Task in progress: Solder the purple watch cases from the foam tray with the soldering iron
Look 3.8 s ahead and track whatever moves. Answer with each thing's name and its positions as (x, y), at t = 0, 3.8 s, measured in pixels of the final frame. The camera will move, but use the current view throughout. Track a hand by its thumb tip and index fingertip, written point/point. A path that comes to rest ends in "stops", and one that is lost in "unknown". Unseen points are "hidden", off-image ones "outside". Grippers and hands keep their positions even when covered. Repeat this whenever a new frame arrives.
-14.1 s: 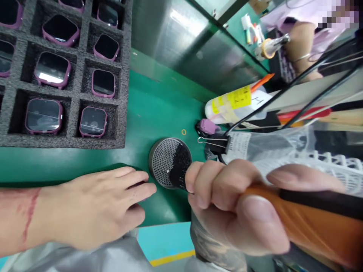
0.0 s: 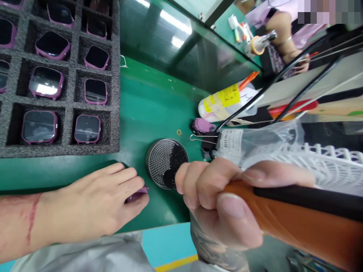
orange and black electric screwdriver: (267, 206) (299, 179)
purple watch case: (137, 194) (144, 210)
left hand: (134, 199)/(139, 199) (141, 221)/(148, 216)
right hand: (217, 190)/(252, 183) (290, 189)/(318, 150)

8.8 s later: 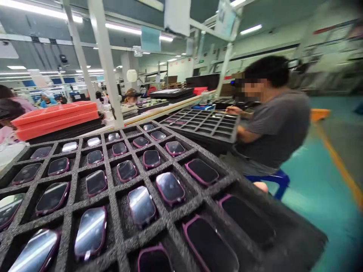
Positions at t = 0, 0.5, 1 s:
black foam tray of watch cases: hidden (185, 137) (194, 129)

